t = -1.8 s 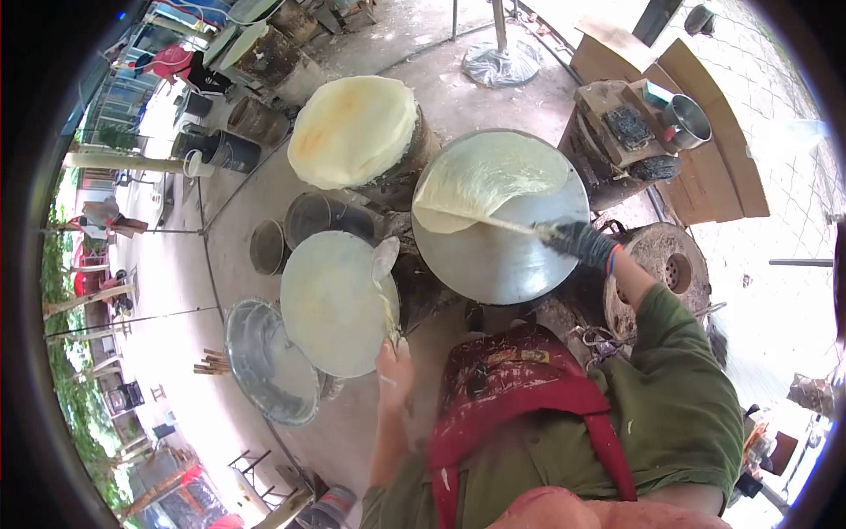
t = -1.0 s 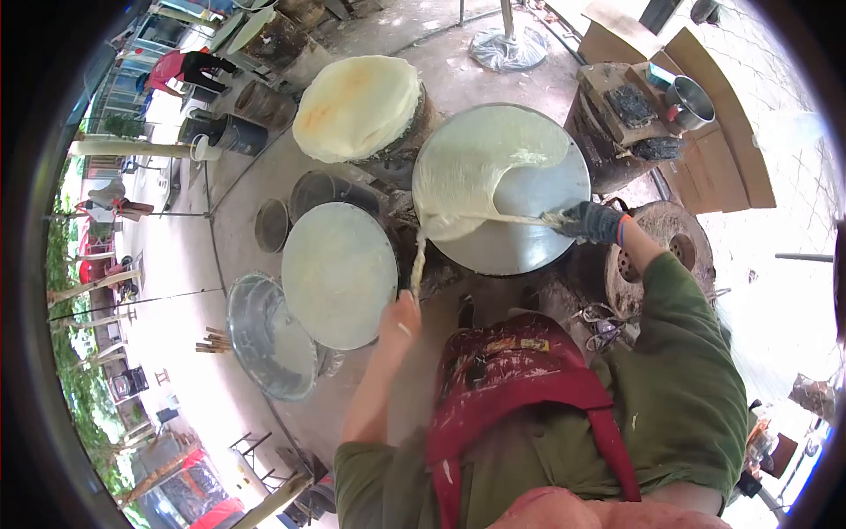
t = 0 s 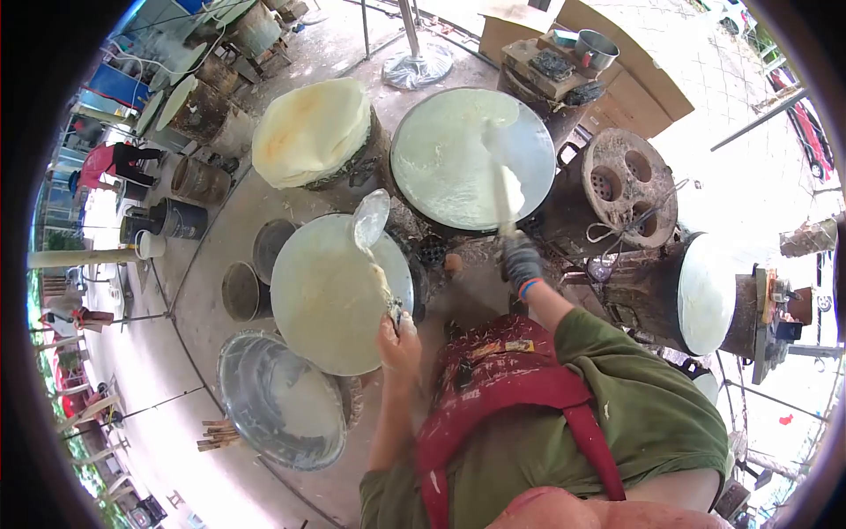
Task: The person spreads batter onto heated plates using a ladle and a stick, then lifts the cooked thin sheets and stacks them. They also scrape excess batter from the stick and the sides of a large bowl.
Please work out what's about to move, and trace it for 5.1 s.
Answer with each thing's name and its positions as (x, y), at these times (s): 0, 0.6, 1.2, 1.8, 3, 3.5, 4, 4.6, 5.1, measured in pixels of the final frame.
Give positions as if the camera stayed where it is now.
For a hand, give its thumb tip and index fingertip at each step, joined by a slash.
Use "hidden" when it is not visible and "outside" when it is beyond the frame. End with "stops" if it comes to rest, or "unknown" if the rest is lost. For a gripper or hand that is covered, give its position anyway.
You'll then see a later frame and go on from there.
metal ladle: (377, 268) (439, 253) (436, 247) (472, 226) (480, 188) (480, 215) (625, 309) (609, 469) (351, 505)
long flat wooden spreading stick: (501, 185) (531, 180) (509, 109) (559, 145) (525, 151) (510, 241) (643, 405) (609, 439) (478, 433)
left hand: (404, 317)/(405, 316) (474, 289)/(476, 289) (475, 289)/(474, 291) (501, 262)/(504, 265) (474, 207)/(479, 202) (463, 228)/(480, 237) (595, 305)/(601, 325) (578, 484)/(586, 493) (357, 515)/(371, 515)
right hand: (505, 236)/(502, 235) (560, 212)/(562, 214) (549, 135)/(554, 135) (584, 183)/(578, 191) (563, 198)/(552, 200) (567, 266)/(572, 257) (605, 439)/(609, 439) (580, 480)/(586, 475) (501, 483)/(499, 474)

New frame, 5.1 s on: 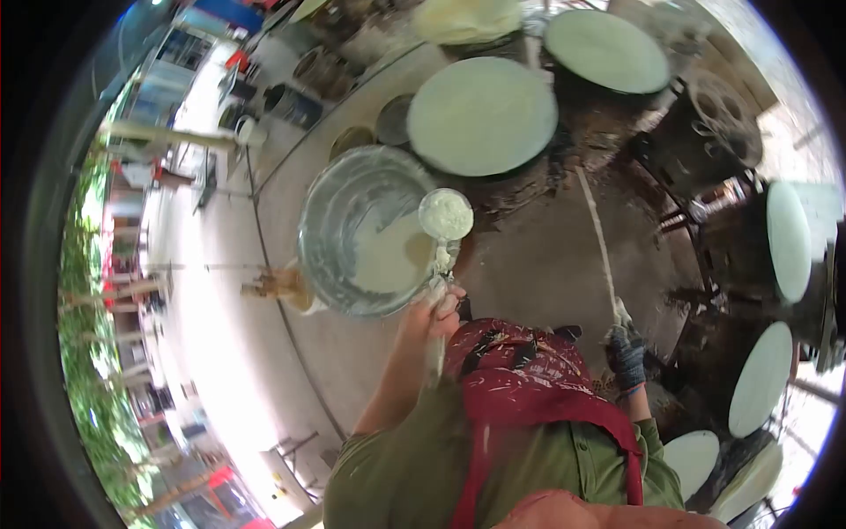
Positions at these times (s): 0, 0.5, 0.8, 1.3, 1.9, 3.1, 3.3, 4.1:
metal ladle: (442, 262) (383, 270) (373, 273) (372, 266) (398, 272) (398, 255) stops
long flat wooden spreading stick: (601, 249) (367, 249) (371, 257) (373, 248) (416, 249) (412, 237) (418, 239) (415, 231)
yellow slotted plastic scraper: hidden (306, 283) (306, 283) (288, 282) (374, 217) (369, 240) (358, 243) (384, 286)
left hand: (441, 282)/(459, 292) (384, 279)/(385, 279) (303, 289)/(293, 290) (291, 290)/(287, 288) (371, 214)/(372, 213) (362, 244)/(365, 243) (350, 240)/(354, 235) (381, 281)/(382, 275)
right hand: (613, 331)/(611, 322) (378, 279)/(382, 281) (378, 291)/(384, 292) (373, 287)/(377, 288) (397, 310)/(398, 310) (390, 292)/(399, 290) (397, 298)/(404, 295) (407, 292)/(413, 288)

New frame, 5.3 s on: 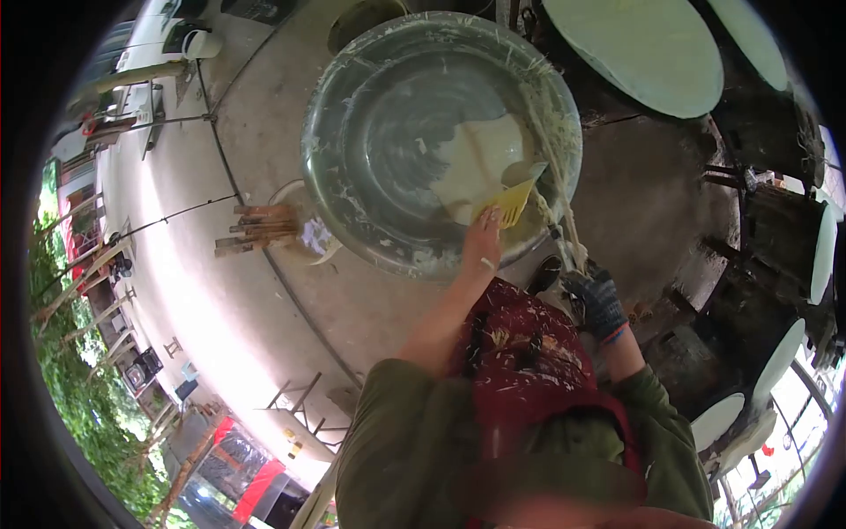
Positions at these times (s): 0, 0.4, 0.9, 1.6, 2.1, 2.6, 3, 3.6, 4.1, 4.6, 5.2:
metal ladle: (545, 212) (536, 253) (448, 251) (461, 231) (472, 124) (479, 245) (465, 332) (369, 448) (456, 290) (527, 270) (632, 426)
long flat wooden spreading stick: (555, 179) (542, 213) (462, 228) (440, 223) (525, 223) (489, 293) (486, 385) (597, 504) (641, 422) (637, 399) (635, 453)
yellow slotted plastic scraper: (506, 205) (390, 266) (294, 236) (310, 230) (310, 230) (310, 230) (310, 230) hidden hidden hidden hidden
left hand: (496, 232)/(499, 210) (384, 293)/(372, 273) (279, 252)/(275, 245) (464, 239)/(467, 246) (465, 149)/(463, 146) (480, 243)/(480, 259) (456, 329)/(462, 339) (341, 433)/(374, 455) (424, 290)/(451, 312) (476, 328)/(486, 334) (618, 426)/(603, 428)
right hand: (566, 276)/(565, 264) (556, 307)/(554, 293) (477, 319)/(480, 308) (464, 333)/(490, 303) (508, 275)/(505, 275) (477, 338)/(470, 343) (483, 433)/(477, 426) (526, 523)/(549, 498) (563, 463)/(580, 449) (564, 444)/(578, 430) (577, 468)/(588, 466)

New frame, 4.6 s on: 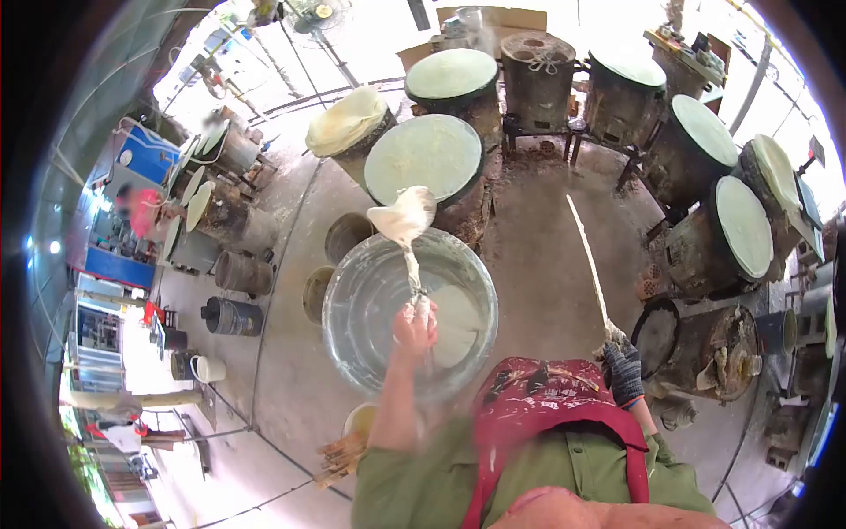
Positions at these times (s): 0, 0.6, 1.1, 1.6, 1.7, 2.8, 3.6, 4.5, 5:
metal ladle: (412, 264) (603, 275) (716, 200) (740, 162) (742, 154) (747, 109) (729, 87) (778, 158) (769, 218)
long flat wooden spreading stick: (591, 268) (691, 295) (762, 313) (773, 273) (776, 252) (818, 167) (755, 118) (779, 230) (768, 253)
thin round cooked sheet: (744, 226) (744, 226) (744, 226) (744, 226) (745, 228) (788, 199) (781, 168) (776, 175) (776, 175)
left hand: (425, 299)/(438, 304) (587, 283)/(593, 299) (703, 202)/(716, 214) (730, 155)/(742, 169) (732, 147)/(744, 160) (740, 105)/(743, 113) (723, 82)/(726, 89) (773, 154)/(772, 160) (759, 211)/(760, 205)
right hand: (607, 342)/(606, 328) (677, 358)/(686, 347) (747, 342)/(750, 346) (766, 285)/(769, 291) (766, 272)/(773, 278) (813, 184)/(811, 185) (772, 145)/(772, 143) (765, 235)/(771, 248) (754, 259)/(754, 268)

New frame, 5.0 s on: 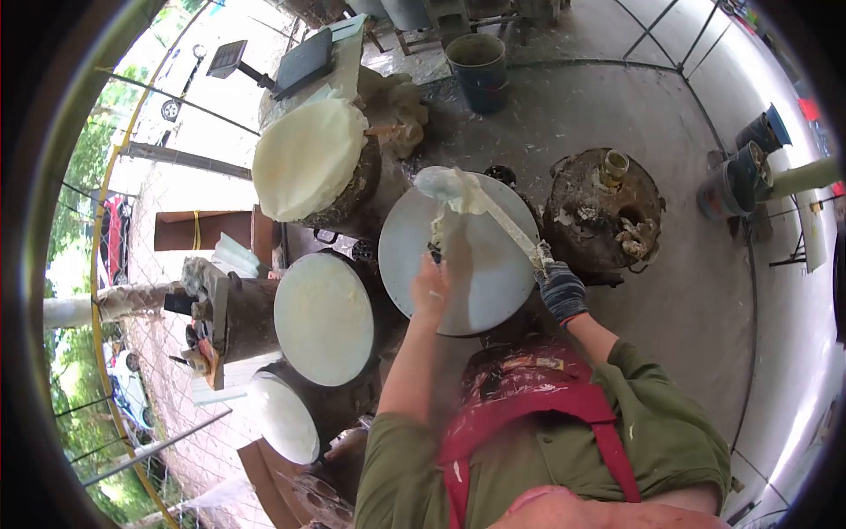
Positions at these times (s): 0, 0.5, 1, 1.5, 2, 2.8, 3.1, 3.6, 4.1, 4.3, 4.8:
metal ladle: (439, 227) (380, 275) (354, 309) (371, 337) (389, 353) (387, 334) (409, 328) (455, 366) (383, 428) (393, 435) (436, 417)
long flat wooden spreading stick: (502, 220) (484, 240) (478, 236) (466, 224) (443, 260) (468, 269) (462, 249) (493, 281) (476, 287) (450, 317) (502, 281)
left hand: (444, 264)/(427, 256) (393, 313)/(393, 313) (373, 340)/(376, 341) (398, 357)/(403, 359) (414, 372)/(421, 375) (412, 352)/(410, 359) (428, 353)/(423, 360) (459, 398)/(457, 399) (411, 450)/(413, 448) (421, 453)/(424, 451) (465, 431)/(471, 428)
right hand: (541, 275)/(546, 262) (512, 285)/(515, 272) (510, 259)/(513, 250) (504, 242)/(501, 238) (495, 249)/(493, 245) (518, 237)/(513, 230) (511, 241)/(506, 234) (528, 325)/(521, 327) (491, 329)/(492, 332) (497, 341)/(502, 337) (549, 301)/(555, 297)

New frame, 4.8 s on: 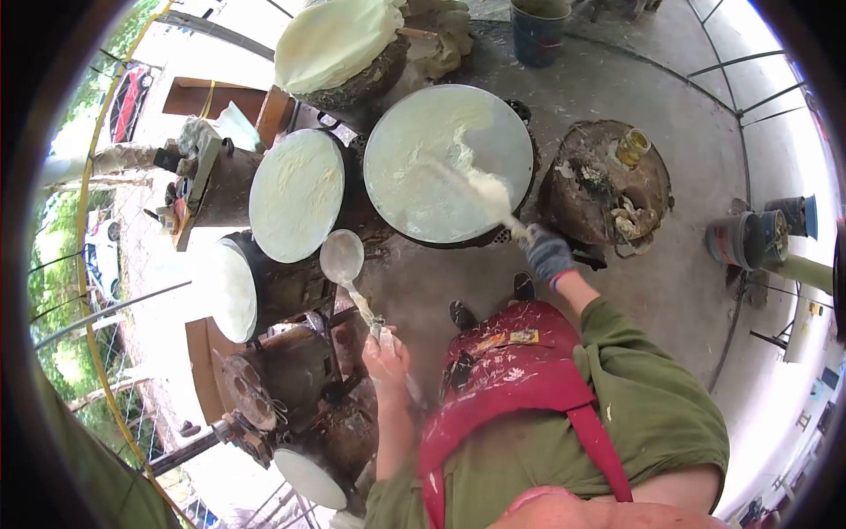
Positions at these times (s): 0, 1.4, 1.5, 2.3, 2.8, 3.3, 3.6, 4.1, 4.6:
metal ladle: (361, 304) (392, 269) (394, 258) (438, 212) (380, 258) (243, 408) (255, 442) (259, 454) (233, 429)
long flat wooden spreading stick: (478, 197) (537, 150) (516, 157) (507, 193) (456, 205) (353, 292) (278, 335) (242, 339) (221, 258)
left hand: (386, 331)/(393, 330) (418, 299)/(427, 299) (418, 288)/(428, 290) (449, 217)/(457, 219) (375, 293)/(393, 293) (264, 431)/(267, 428) (266, 453)/(266, 447) (271, 465)/(266, 457) (242, 444)/(237, 433)
right hand: (521, 234)/(529, 234) (560, 193)/(557, 200) (559, 196)/(553, 197) (524, 239)/(521, 238) (518, 241)/(518, 234) (411, 317)/(414, 302) (311, 340)/(312, 324) (257, 338)/(258, 329) (243, 263)/(244, 251)

